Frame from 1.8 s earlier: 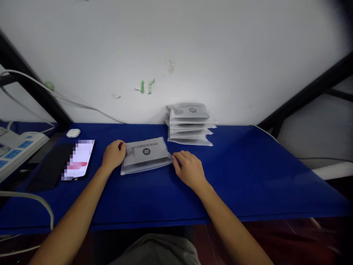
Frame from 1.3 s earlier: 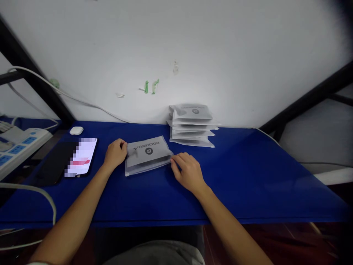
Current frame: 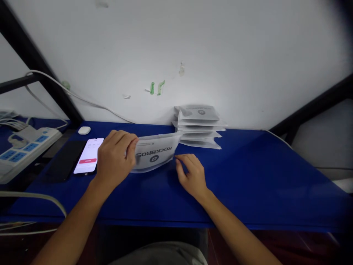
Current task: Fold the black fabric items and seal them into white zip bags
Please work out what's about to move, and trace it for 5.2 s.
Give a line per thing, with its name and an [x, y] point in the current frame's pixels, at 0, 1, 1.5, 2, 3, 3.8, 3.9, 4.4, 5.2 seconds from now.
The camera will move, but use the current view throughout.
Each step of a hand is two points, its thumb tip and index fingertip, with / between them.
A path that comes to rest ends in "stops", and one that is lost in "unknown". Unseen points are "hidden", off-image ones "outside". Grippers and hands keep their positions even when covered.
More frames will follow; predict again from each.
translucent white zip bag: [154, 152] [103, 140] stops
black fabric item: hidden [130, 162] [142, 164] [151, 164] [153, 155] [153, 152] [154, 152] [163, 157] [156, 163]
left hand: [135, 140]/[139, 143] [123, 152]/[120, 146] [136, 159]/[138, 152] [150, 178]/[150, 161] [145, 162]/[145, 156] [146, 161]/[143, 151] [153, 166]/[144, 149] [146, 162]/[147, 161] [143, 170]/[143, 156]
right hand: [178, 160]/[172, 159] [175, 163]/[170, 161] [171, 165]/[166, 164] [161, 175]/[159, 166] [159, 167]/[159, 156] [157, 156]/[154, 154] [164, 154]/[159, 152] [187, 169]/[185, 152] [182, 162]/[175, 147]

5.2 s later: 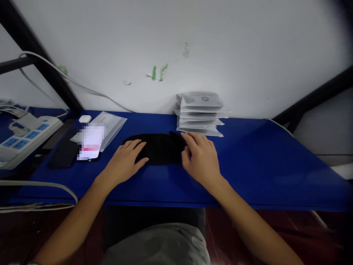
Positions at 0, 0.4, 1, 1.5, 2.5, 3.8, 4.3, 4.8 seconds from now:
black fabric item: [159, 149] [161, 148] [160, 149] [161, 153] [160, 163] [155, 171] [161, 163] [157, 161]
left hand: [146, 156]/[146, 143] [138, 153]/[140, 146] [144, 146]/[140, 148] [135, 142]/[135, 139] [143, 155]/[135, 141] [131, 198]/[141, 195] [140, 160]/[144, 158] [146, 190]/[148, 167]
right hand: [185, 147]/[179, 133] [199, 145]/[196, 141] [179, 144]/[180, 140] [188, 150]/[188, 144] [174, 155]/[177, 141] [203, 199]/[191, 199] [197, 167]/[195, 169] [181, 190]/[177, 171]

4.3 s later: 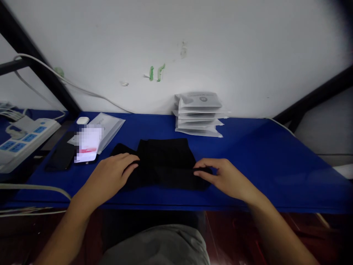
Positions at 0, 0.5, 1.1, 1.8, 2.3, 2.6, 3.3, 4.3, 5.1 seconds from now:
black fabric item: [158, 166] [155, 163] [154, 162] [159, 176] [151, 159] [151, 158] [162, 150] [153, 150] [153, 153]
left hand: [137, 163]/[141, 160] [143, 193]/[145, 169] [130, 181]/[140, 168] [123, 190]/[131, 192] [146, 170]/[144, 154] [148, 169]/[146, 155] [149, 147]/[156, 141] [149, 186]/[152, 168] [151, 194]/[152, 176]
right hand: [194, 170]/[193, 171] [179, 192]/[174, 173] [188, 181]/[176, 170] [195, 191]/[193, 197] [170, 172]/[167, 156] [176, 168]/[175, 152] [173, 179]/[179, 162] [159, 191]/[156, 169] [160, 202]/[156, 180]

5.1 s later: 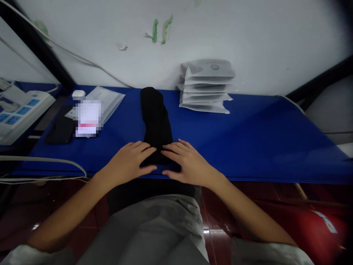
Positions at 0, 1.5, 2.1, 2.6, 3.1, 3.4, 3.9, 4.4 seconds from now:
black fabric item: [157, 127] [158, 131] [155, 120] [155, 120] [156, 144] [158, 135] [151, 132] [158, 137]
left hand: [154, 166]/[156, 150] [155, 157]/[158, 145] [157, 138]/[157, 124] [148, 140]/[156, 132] [150, 160]/[156, 158] [150, 127]/[150, 124] [145, 130]/[150, 128] [139, 133]/[142, 129]
right hand: [164, 172]/[160, 154] [174, 152]/[168, 149] [162, 136]/[160, 120] [166, 143]/[157, 130] [174, 162]/[171, 166] [167, 130]/[171, 132] [151, 140]/[151, 130] [154, 148]/[153, 131]

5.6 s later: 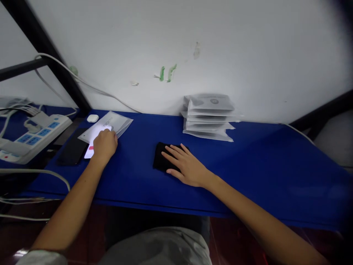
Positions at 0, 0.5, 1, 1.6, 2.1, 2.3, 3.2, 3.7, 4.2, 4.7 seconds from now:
translucent white zip bag: [108, 127] [155, 140] [155, 147] [150, 146] [144, 140] [144, 140] [151, 147] [152, 146] [152, 149] [156, 149]
black fabric item: [169, 158] [183, 161] [189, 165] [189, 165] [182, 170] [181, 175] [178, 187] [175, 194] [174, 196] [162, 180]
left hand: [116, 135]/[116, 138] [143, 148]/[148, 149] [141, 147]/[145, 143] [143, 153]/[146, 154] [141, 149]/[142, 149] [141, 149]/[143, 149] [149, 160]/[150, 160] [146, 155]/[153, 150] [149, 157]/[152, 155] [151, 159]/[153, 160]
right hand: [166, 170]/[162, 153] [180, 167]/[175, 155] [163, 163]/[160, 164] [160, 170]/[160, 171] [174, 186]/[176, 161] [172, 193]/[172, 168] [170, 217]/[168, 182] [176, 216]/[165, 190] [183, 202]/[166, 195] [169, 191]/[160, 186]

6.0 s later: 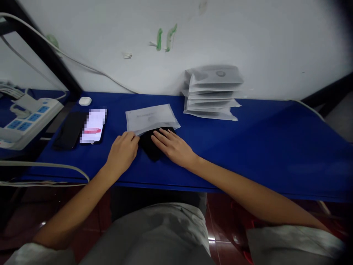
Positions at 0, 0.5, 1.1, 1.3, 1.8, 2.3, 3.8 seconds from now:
translucent white zip bag: [152, 120] [155, 118] [147, 119] [148, 119] [151, 119] [153, 127] [158, 126]
black fabric item: [156, 144] [156, 143] [156, 140] [157, 140] [153, 136] hidden [160, 119]
left hand: [136, 141]/[139, 140] [137, 128]/[135, 128] [138, 137]/[138, 138] [142, 133]/[142, 134] [142, 137]/[143, 137] [144, 143]/[150, 142] [127, 121]/[126, 117]
right hand: [161, 144]/[150, 138] [163, 142]/[152, 136] [159, 140]/[151, 134] [157, 140]/[150, 136] [158, 130]/[151, 126] [155, 129]/[143, 127] [186, 116]/[184, 119]

